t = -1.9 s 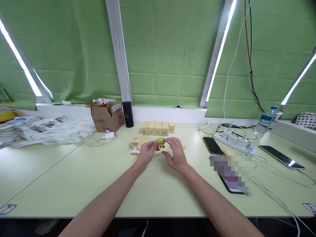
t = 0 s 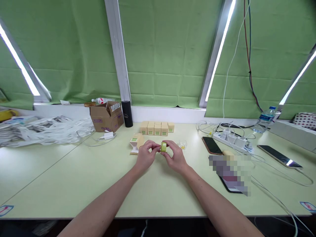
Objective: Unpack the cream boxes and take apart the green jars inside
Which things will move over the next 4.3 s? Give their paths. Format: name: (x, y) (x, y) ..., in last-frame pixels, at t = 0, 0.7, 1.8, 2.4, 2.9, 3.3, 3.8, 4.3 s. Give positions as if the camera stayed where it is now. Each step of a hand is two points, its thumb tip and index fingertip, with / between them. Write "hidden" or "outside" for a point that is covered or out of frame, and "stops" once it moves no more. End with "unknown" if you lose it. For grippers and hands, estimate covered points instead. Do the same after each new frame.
left hand: (160, 147)/(160, 148) (160, 148)/(160, 151) (161, 150)/(161, 140) (160, 149)/(161, 142) (162, 151)/(164, 144) (162, 150)/(164, 143) stops
right hand: (163, 152)/(162, 142) (163, 152)/(161, 143) (166, 152)/(165, 137) (167, 148)/(162, 144) (169, 147)/(164, 148) stops

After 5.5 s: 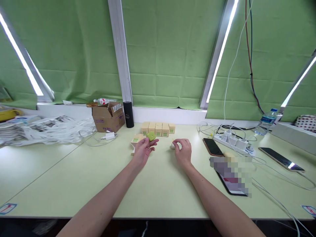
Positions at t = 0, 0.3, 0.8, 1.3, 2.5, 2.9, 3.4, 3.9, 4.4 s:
green jar lid: (151, 136) (155, 137) (156, 146) stops
cream box with green label: (172, 128) (172, 128) (172, 128) (172, 128) (172, 128) (171, 130) (174, 125) (163, 152) (162, 156)
left hand: (150, 137)/(150, 140) (154, 142)/(155, 144) (154, 147)/(154, 153) (154, 148)/(155, 152) (153, 149)/(155, 153) (153, 149)/(156, 152) (152, 145)/(155, 146) (159, 149)/(161, 140) (159, 155)/(161, 144)
right hand: (176, 142)/(173, 144) (173, 144)/(170, 145) (169, 147)/(166, 149) (169, 147)/(166, 149) (176, 132)/(173, 123) (174, 132)/(173, 126) (177, 128)/(179, 121) (167, 146)/(170, 142) (166, 156)/(168, 145)

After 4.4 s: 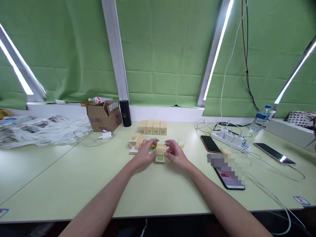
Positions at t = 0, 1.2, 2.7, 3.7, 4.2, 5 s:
cream box with green label: (160, 154) (163, 148) (163, 148) (163, 147) (165, 146) (162, 144)
left hand: (157, 154)/(159, 143) (162, 154)/(160, 143) (161, 151)/(165, 147) (162, 153)/(162, 143) (162, 153)/(165, 139) (160, 150)/(163, 137)
right hand: (165, 154)/(166, 144) (170, 148)/(169, 142) (168, 152)/(168, 137) (177, 141)/(177, 135) (180, 142)/(175, 135) (170, 146)/(168, 145)

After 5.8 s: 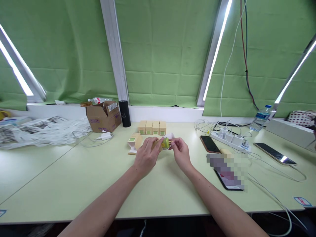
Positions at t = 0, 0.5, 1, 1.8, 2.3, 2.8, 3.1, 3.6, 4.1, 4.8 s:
cream box with green label: (159, 143) (154, 135) (151, 139) (161, 144) (165, 140) (164, 141) (163, 141) (163, 141) stops
green jar lid with white inner cup: (166, 143) (173, 144) (163, 157) stops
clear jar shell: hidden (169, 144) (162, 162) stops
left hand: (158, 149)/(164, 137) (151, 143)/(148, 131) (150, 140)/(147, 131) (154, 141)/(157, 136) (160, 149)/(160, 137) (160, 148)/(160, 138) (160, 148)/(159, 137) (159, 155)/(160, 137) (162, 150)/(162, 138) (163, 152)/(162, 139)
right hand: (171, 141)/(172, 144) (176, 138)/(177, 141) (165, 153)/(164, 155) (163, 147)/(161, 148) (167, 142)/(166, 144) (166, 143)/(165, 143) (165, 145)/(165, 143) (168, 142)/(166, 143) (167, 143)/(163, 145) (169, 142)/(162, 147)

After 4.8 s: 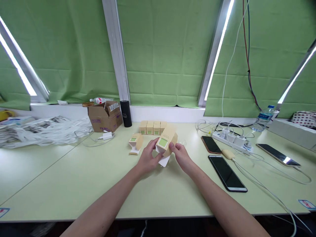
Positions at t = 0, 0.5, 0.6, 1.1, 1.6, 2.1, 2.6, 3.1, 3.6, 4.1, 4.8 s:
cream box with green label: (166, 142) (168, 143) (168, 142) (164, 140) (162, 143) (133, 119) (118, 139) (123, 142) stops
green jar lid with white inner cup: (164, 158) (164, 158) (164, 158) (164, 158) (164, 158) (164, 158) (164, 158) (164, 158) (164, 158) (164, 158) (160, 147)
clear jar shell: (164, 164) (164, 164) (164, 164) (164, 164) (164, 164) (164, 164) (164, 164) (164, 164) (164, 164) (164, 164) (163, 150)
left hand: (165, 152)/(163, 139) (159, 145)/(162, 140) (159, 145)/(161, 142) (159, 143)/(157, 145) (150, 143)/(156, 143) (131, 127)/(128, 129) (114, 138)/(112, 142) (124, 141)/(120, 146) (121, 139)/(118, 145) (157, 156)/(160, 147) (160, 147)/(159, 149)
right hand: (170, 143)/(163, 148) (172, 141)/(168, 142) (172, 141)/(168, 143) (176, 140)/(168, 146) (172, 141)/(171, 143) (172, 143)/(170, 143) (171, 143)/(170, 144) (170, 144)/(168, 145) (171, 144)/(169, 144) (176, 146)/(173, 143) (169, 150)/(167, 145)

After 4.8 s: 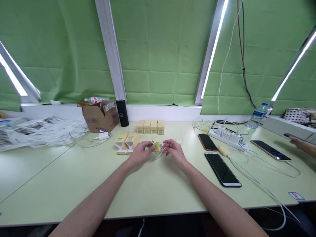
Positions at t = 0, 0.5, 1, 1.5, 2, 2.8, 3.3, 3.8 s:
green jar lid with white inner cup: (157, 146) (157, 146) (158, 145) (156, 147) (156, 148) (146, 140) stops
clear jar shell: (159, 149) (161, 146) (162, 146) (160, 149) (160, 149) (162, 144) (185, 132) (188, 142)
left hand: (156, 146)/(156, 148) (154, 151)/(158, 141) (153, 146)/(155, 146) (153, 143)/(153, 145) (154, 144)/(153, 147) (145, 138)/(143, 140) stops
right hand: (166, 149)/(164, 144) (162, 152)/(163, 143) (163, 148)/(163, 141) (158, 152)/(160, 145) (158, 152)/(160, 143) (164, 150)/(164, 140) (183, 133)/(187, 127) (194, 146)/(189, 139)

